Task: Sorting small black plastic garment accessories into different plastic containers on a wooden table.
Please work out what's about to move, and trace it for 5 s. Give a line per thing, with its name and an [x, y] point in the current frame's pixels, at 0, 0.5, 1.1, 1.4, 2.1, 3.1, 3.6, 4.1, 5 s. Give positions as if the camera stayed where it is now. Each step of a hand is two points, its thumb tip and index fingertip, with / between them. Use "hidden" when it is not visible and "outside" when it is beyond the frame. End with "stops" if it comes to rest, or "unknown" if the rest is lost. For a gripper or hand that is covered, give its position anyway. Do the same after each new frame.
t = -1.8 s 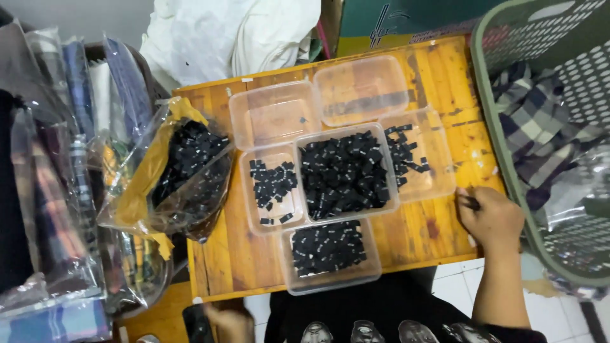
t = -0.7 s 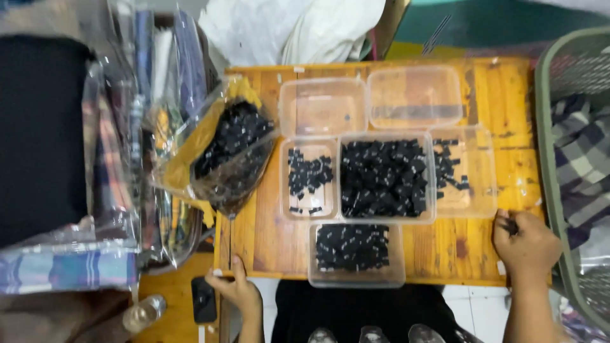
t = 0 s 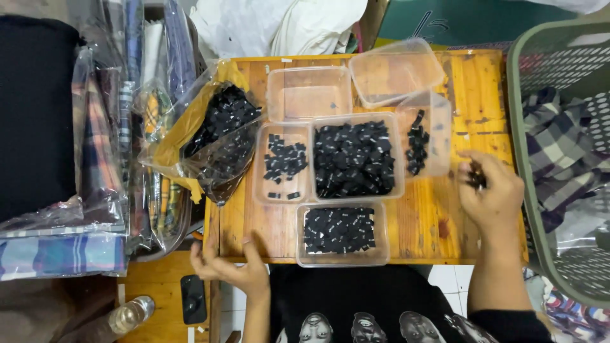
empty clear plastic container: [396, 72] [396, 72] [396, 72] [396, 72] [420, 83] [410, 83] [433, 83] [504, 168] [502, 151]
clear container with a few black labels: [424, 135] [433, 132] [429, 159] stops
black thread snips: [475, 175] [467, 163] [461, 182] [488, 118] [440, 118] [416, 123] [444, 110] [478, 191] [463, 188]
left hand: [245, 236]/[218, 236] [278, 201]/[276, 193] [292, 208]/[289, 197] [296, 190]/[286, 171] [319, 185]/[310, 153] [315, 181]/[308, 153] [322, 174]/[303, 146] [395, 221]/[403, 198] [414, 207]/[403, 195]
right hand: [469, 168]/[462, 158] [460, 160]/[466, 129] [457, 186]/[459, 159] [490, 120]/[471, 92] [433, 124]/[426, 115] [417, 125]/[412, 117] [446, 110]/[438, 101] [478, 189]/[486, 175] [458, 192]/[459, 173]

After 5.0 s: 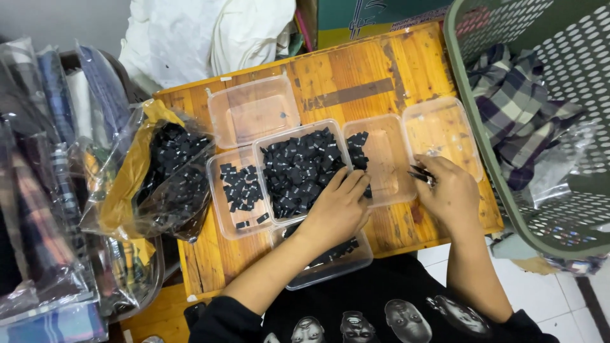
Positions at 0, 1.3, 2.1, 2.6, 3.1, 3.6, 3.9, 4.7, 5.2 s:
empty clear plastic container: [441, 141] [451, 141] [475, 127] [473, 120] [470, 117] [474, 118] [460, 127] [397, 235] [397, 230]
large clear container full of black labels: [303, 171] [357, 154] stops
clear container with scattered black labels: [240, 191] [247, 187] [274, 178] [276, 176] [282, 176] [279, 189] stops
clear container half filled with black labels: [324, 253] [324, 253] [324, 253] [324, 253] [324, 253] [304, 249] [302, 251] [304, 244] [307, 244]
black thread snips: [422, 174] [432, 169] [468, 154] [467, 160] [460, 164] [467, 164] [466, 170] [417, 279] [416, 270]
left hand: [375, 208]/[363, 197] [244, 220]/[223, 203] [267, 216]/[247, 191] [269, 206]/[251, 182] [276, 204]/[255, 181] [260, 255]/[265, 230] [258, 250]/[259, 226] [261, 241]/[264, 232] [263, 238]/[261, 222]
right hand: [418, 179]/[416, 160] [428, 174]/[433, 159] [452, 141]/[470, 148] [462, 137]/[470, 148] [456, 141]/[461, 153] [458, 142]/[466, 152] [453, 149]/[464, 155] [409, 263]/[408, 260] [409, 261]/[403, 247]

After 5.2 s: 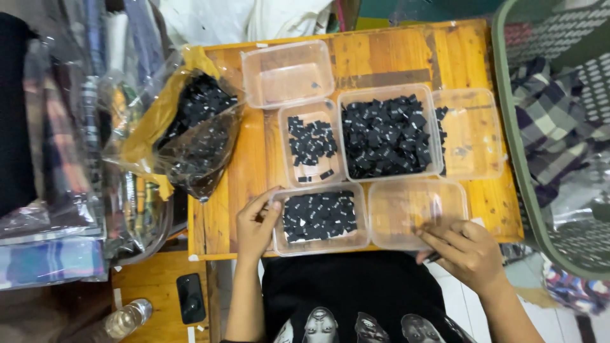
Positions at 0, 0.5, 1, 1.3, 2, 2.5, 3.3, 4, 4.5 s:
empty clear plastic container: [417, 214] [416, 213] [418, 213] [416, 213] [417, 206] [414, 202] [411, 207] stops
empty clear plastic container: [288, 73] [287, 71] [274, 86] [276, 90] [278, 74] [249, 161] [255, 148] [262, 151] [273, 150]
large clear container full of black labels: [389, 133] [389, 133] [389, 133] [389, 133] [389, 133] [389, 133] [389, 133] [389, 133] [408, 132]
clear container half filled with black labels: [320, 218] [320, 231] stops
black thread snips: [432, 257] [439, 257] [447, 263] [432, 260] [416, 242] [420, 236] [419, 236] [416, 201] [412, 177]
left hand: [278, 203]/[278, 189] [247, 128]/[259, 90] [259, 132]/[264, 128] [273, 133]/[278, 131] [299, 111]/[297, 103] [289, 203]/[287, 200] [292, 181]/[294, 179] [292, 160]/[282, 141] [306, 154]/[298, 139]
right hand: [426, 247]/[421, 232] [417, 260]/[425, 231] [425, 263]/[430, 235] [408, 258]/[414, 234] [392, 236]/[399, 219] [399, 232]/[406, 218] [395, 231]/[404, 219] [402, 186]/[398, 171] [414, 180]/[394, 154]

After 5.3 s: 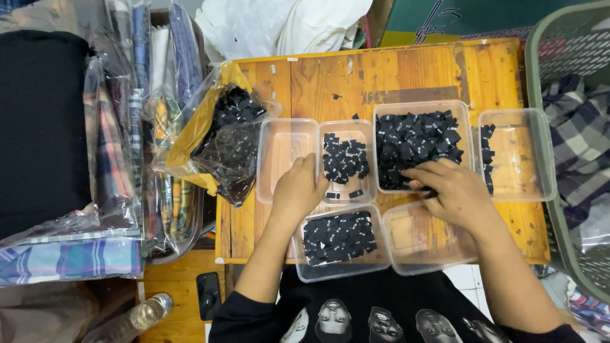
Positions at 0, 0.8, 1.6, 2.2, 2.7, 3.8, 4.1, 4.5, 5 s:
empty clear plastic container: [431, 235] [435, 225] [436, 229] [435, 230] [435, 230] [435, 230] [432, 231] [436, 251] [346, 75]
clear container with a few black labels: [516, 154] [516, 154] [516, 154] [522, 172] [516, 181] [507, 163] stops
clear container half filled with black labels: [340, 242] [339, 240] [336, 227] [337, 227] [337, 231] [336, 236] [334, 235] [329, 242] [330, 243]
black thread snips: [426, 192] [443, 279] [481, 261] [516, 228] [503, 242] [516, 251] [489, 280] [502, 312] [383, 106]
left hand: [323, 182]/[313, 160] [347, 287]/[354, 247] [348, 267]/[348, 253] [350, 263]/[348, 253] [356, 273]/[349, 247] [297, 240]/[283, 219] [298, 240]/[285, 218] [294, 247]/[282, 217] [293, 246]/[283, 216]
right hand: [417, 186]/[407, 177] [427, 265]/[428, 257] [475, 249]/[466, 238] [523, 235]/[505, 214] [508, 237]/[492, 222] [519, 242]/[503, 223] [456, 273]/[461, 257] [472, 301]/[464, 291] [385, 108]/[372, 98]

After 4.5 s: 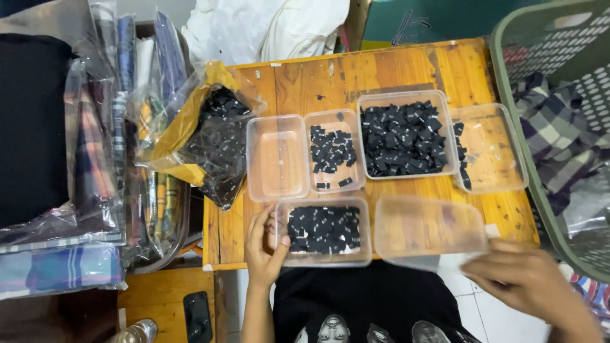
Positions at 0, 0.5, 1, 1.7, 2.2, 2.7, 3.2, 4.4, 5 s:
empty clear plastic container: [430, 232] [329, 68] [302, 82] [306, 79] stops
clear container with a few black labels: [488, 148] [488, 148] [488, 148] [488, 148] [484, 122] [486, 113] stops
clear container half filled with black labels: [322, 232] [324, 233] [325, 229] [344, 221] stops
black thread snips: [500, 283] [366, 92] [353, 80] [521, 186] [489, 176] [488, 147] [418, 116] [432, 114] [425, 114]
left hand: [287, 234]/[273, 206] [285, 234]/[274, 204] [280, 238]/[275, 205] [310, 229]/[295, 202] [299, 226]/[284, 201] [283, 171]/[284, 159] [346, 109]/[349, 100] [383, 131]/[386, 126] [395, 140]/[393, 127]
right hand: [471, 277]/[461, 268] [369, 94]/[355, 85] [334, 100]/[331, 76] [493, 179]/[498, 166] [471, 170]/[469, 165] [457, 140]/[456, 136] [408, 123]/[405, 120] [413, 128]/[400, 123] [399, 127]/[390, 119]

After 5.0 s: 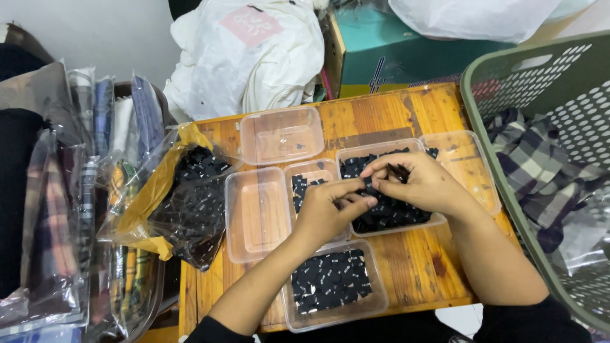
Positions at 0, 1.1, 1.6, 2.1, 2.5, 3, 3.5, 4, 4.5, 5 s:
black thread snips: [397, 172] [363, 182] [363, 187] [357, 184] stops
small black garment label: [368, 185] [332, 162] [342, 175] stops
left hand: [370, 201]/[367, 186] [333, 168]/[335, 162] [341, 176]/[343, 171] [343, 179]/[346, 173] [344, 179]/[346, 174] [343, 179]/[345, 174] [342, 179]/[344, 175] [342, 182]/[344, 177] stops
right hand: [373, 186]/[363, 178] [365, 171]/[345, 188] [364, 171]/[351, 196] [358, 172]/[359, 198] stops

